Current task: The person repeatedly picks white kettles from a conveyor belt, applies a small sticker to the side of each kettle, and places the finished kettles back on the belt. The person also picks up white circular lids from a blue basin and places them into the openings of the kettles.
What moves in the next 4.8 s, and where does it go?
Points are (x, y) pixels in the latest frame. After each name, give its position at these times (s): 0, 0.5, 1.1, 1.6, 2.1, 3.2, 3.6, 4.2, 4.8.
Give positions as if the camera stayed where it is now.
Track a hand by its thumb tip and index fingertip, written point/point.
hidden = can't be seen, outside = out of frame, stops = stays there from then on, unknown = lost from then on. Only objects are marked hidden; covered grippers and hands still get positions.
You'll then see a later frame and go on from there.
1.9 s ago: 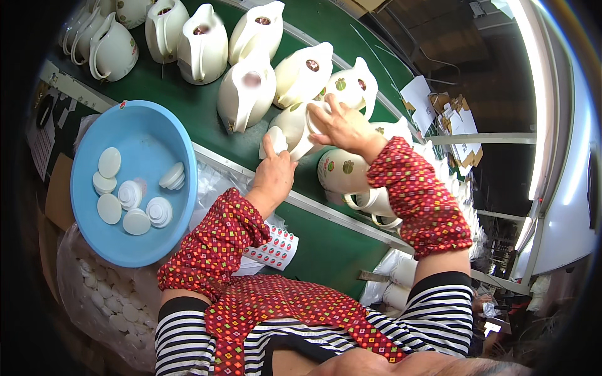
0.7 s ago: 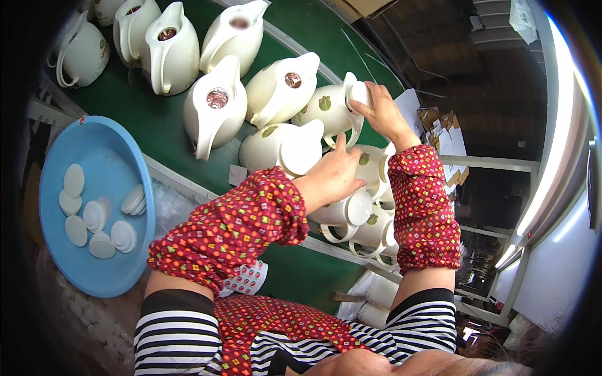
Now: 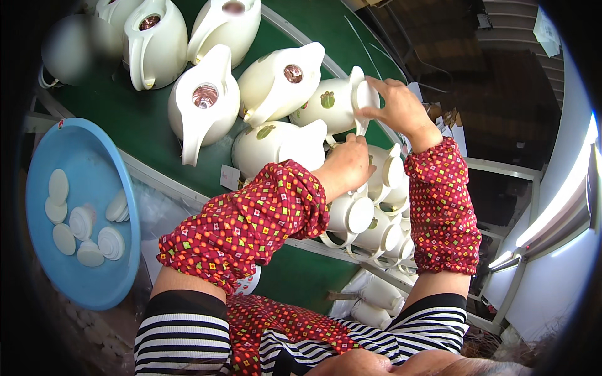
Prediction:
white round lid: (367, 99) (365, 101) (364, 100) (362, 99) (363, 112) stops
white round lid: hidden hidden hidden hidden hidden (305, 73) (307, 72) (314, 64) (309, 77)
left hand: (370, 171)/(359, 146) (373, 171)/(360, 148) (372, 175)/(358, 153) (367, 176)/(355, 154) (389, 160)/(378, 155) (283, 140)/(289, 111) (287, 138)/(290, 110) (273, 143)/(292, 114) (277, 145)/(295, 116)
right hand: (365, 108)/(369, 78) (368, 119)/(350, 91) (362, 120)/(366, 86) (347, 103)/(375, 96) (390, 89)/(380, 100) (315, 98)/(292, 58) (295, 79)/(321, 57) (323, 81)/(300, 45) (297, 97)/(312, 51)

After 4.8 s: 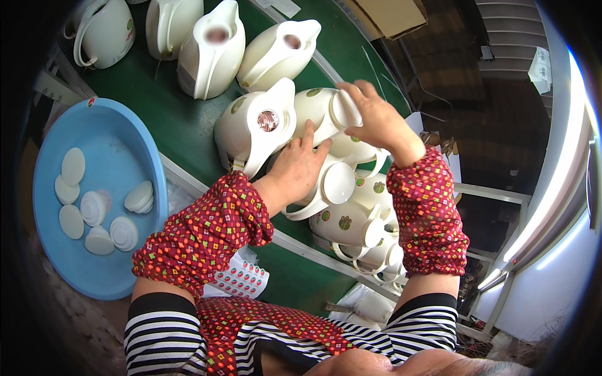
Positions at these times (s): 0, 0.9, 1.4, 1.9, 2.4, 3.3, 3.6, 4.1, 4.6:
white round lid: (139, 197) (139, 197) (139, 197) (192, 160) (284, 111) (284, 125) stops
white round lid: (124, 233) (124, 233) (124, 233) (132, 229) (151, 201) (280, 203) (281, 201) (280, 200) (269, 150)
white round lid: (99, 241) (99, 241) (99, 241) (109, 247) (124, 254) (229, 237) (229, 237) (231, 238) (211, 224)
left hand: (307, 162)/(325, 139) (309, 162)/(325, 138) (255, 219)/(255, 197) (136, 246)/(128, 217) (157, 225)/(146, 186) (282, 221)/(273, 182) (282, 222)/(274, 183) (282, 222)/(274, 183) (282, 185)/(270, 107)
right hand: (334, 124)/(348, 86) (326, 109)/(364, 105) (275, 96)/(286, 72) (137, 210)/(136, 190) (272, 115)/(292, 83) (277, 143)/(284, 93) (286, 145)/(290, 99) (266, 111)/(305, 127) (288, 121)/(267, 124)

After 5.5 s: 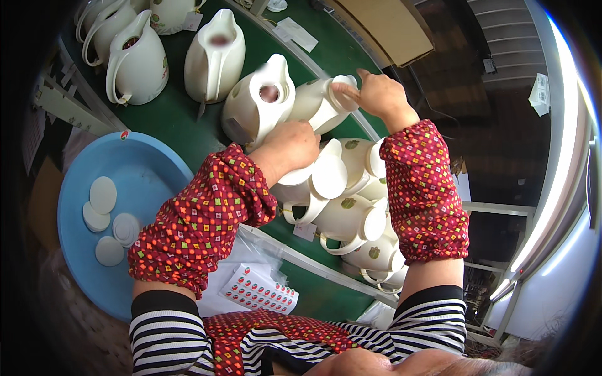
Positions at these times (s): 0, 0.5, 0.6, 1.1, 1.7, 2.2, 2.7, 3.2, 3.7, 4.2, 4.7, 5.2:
white round lid: (343, 94) (347, 93) (348, 94) (348, 98) (351, 99) (345, 98) (342, 96) (344, 100) (357, 96) stops
white round lid: (295, 174) (299, 175) (301, 173) (309, 159) (312, 159) (309, 160) (311, 160) (322, 159) (304, 134) (252, 187) (305, 89) (293, 91)
left hand: (318, 139)/(302, 140) (322, 142)/(306, 135) (322, 140)/(308, 135) (318, 137)/(314, 137) (319, 138)/(314, 138) (318, 137)/(314, 138) (319, 137)/(315, 138) (323, 139)/(319, 140) (294, 79)/(302, 102) (249, 161)/(268, 166) (266, 137)/(257, 92) (274, 132)/(263, 83)
right hand: (343, 103)/(353, 72) (334, 103)/(354, 77) (339, 106)/(352, 79) (350, 112)/(341, 83) (340, 94)/(355, 84) (331, 105)/(362, 98) (332, 90)/(357, 87) (337, 91)/(360, 88) (309, 176)/(310, 107) (254, 225)/(248, 153) (310, 117)/(299, 66) (296, 110)/(307, 70)

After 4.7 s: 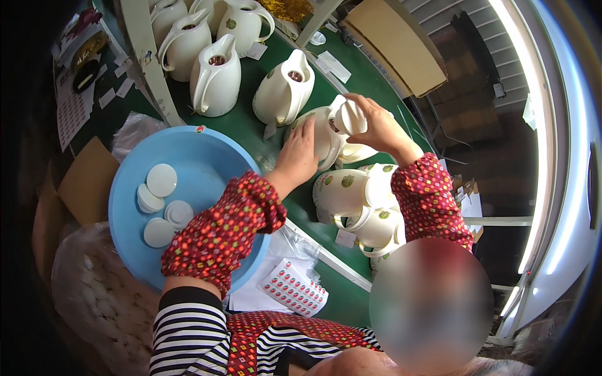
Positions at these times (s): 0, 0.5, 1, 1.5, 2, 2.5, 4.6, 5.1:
white round lid: (351, 118) (338, 118) (338, 120) (341, 120) (349, 116) (346, 125) (356, 119) (357, 127)
left hand: (316, 153)/(312, 117) (320, 150)/(314, 110) (323, 151)/(318, 112) (324, 152)/(319, 113) (326, 152)/(320, 114) (325, 155)/(321, 115) (334, 142)/(331, 127) (160, 188)/(165, 163)
right hand: (353, 139)/(347, 100) (341, 133)/(349, 102) (335, 139)/(337, 102) (330, 128)/(350, 108) (356, 130)/(340, 101) (348, 135)/(343, 96) (338, 120)/(364, 115) (193, 220)/(177, 203)

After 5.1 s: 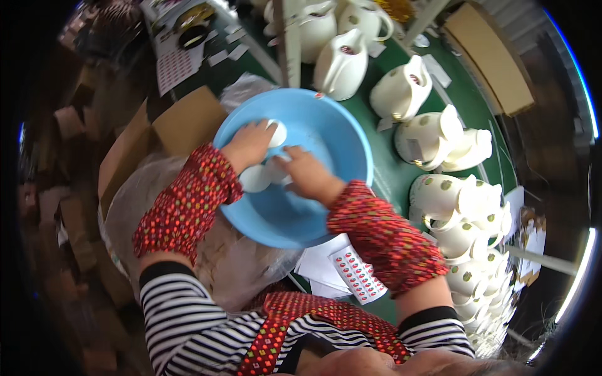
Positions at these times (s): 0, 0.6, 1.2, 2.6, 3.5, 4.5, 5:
white round lid: (278, 169) (366, 116) (416, 72) hidden hidden hidden hidden
white round lid: (274, 133) (278, 129) (289, 127) (315, 116) (346, 49) stops
white round lid: hidden hidden hidden (295, 139) (321, 111) (320, 114) (314, 123)
left hand: (264, 145)/(273, 126) (273, 147)/(280, 128) (286, 138)/(281, 132) (301, 125)/(302, 119) (339, 94)/(330, 94) (340, 96)/(332, 98) (331, 109)/(320, 103)
right hand: (289, 180)/(279, 161) (356, 132)/(373, 113) (415, 81)/(414, 63) (390, 68)/(416, 70) (358, 65)/(336, 40) (349, 64)/(350, 48) (332, 59)/(347, 37)

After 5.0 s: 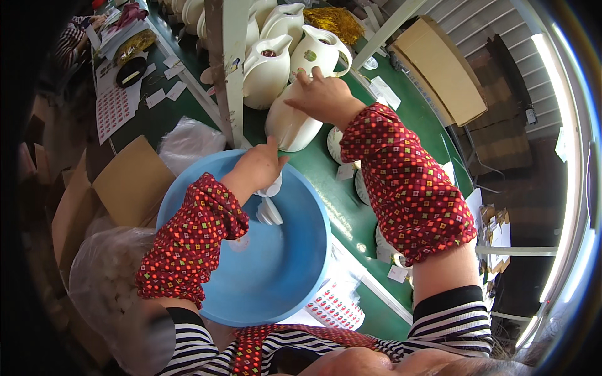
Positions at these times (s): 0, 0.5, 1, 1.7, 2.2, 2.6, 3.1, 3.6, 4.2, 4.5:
white round lid: (269, 183) (269, 182) (286, 225) (272, 50) (273, 48) (280, 46) (276, 48) (275, 48) (275, 55) (273, 58)
left hand: (284, 157)/(271, 149) (283, 156)/(272, 159) (284, 190)/(284, 209) (191, 94)/(191, 93) (244, 79)/(249, 79) (243, 75)/(253, 76) (245, 75)/(255, 77) (247, 81)/(252, 80) (249, 81)/(256, 79) (250, 80)/(259, 80)
right hand: (286, 100)/(302, 71) (290, 94)/(315, 80) (304, 204)/(277, 216) (266, 51)/(266, 38) (281, 58)/(264, 35) (264, 58)/(261, 32) (266, 57)/(273, 42) (262, 45)/(289, 40) (272, 66)/(266, 41) (260, 54)/(278, 49)

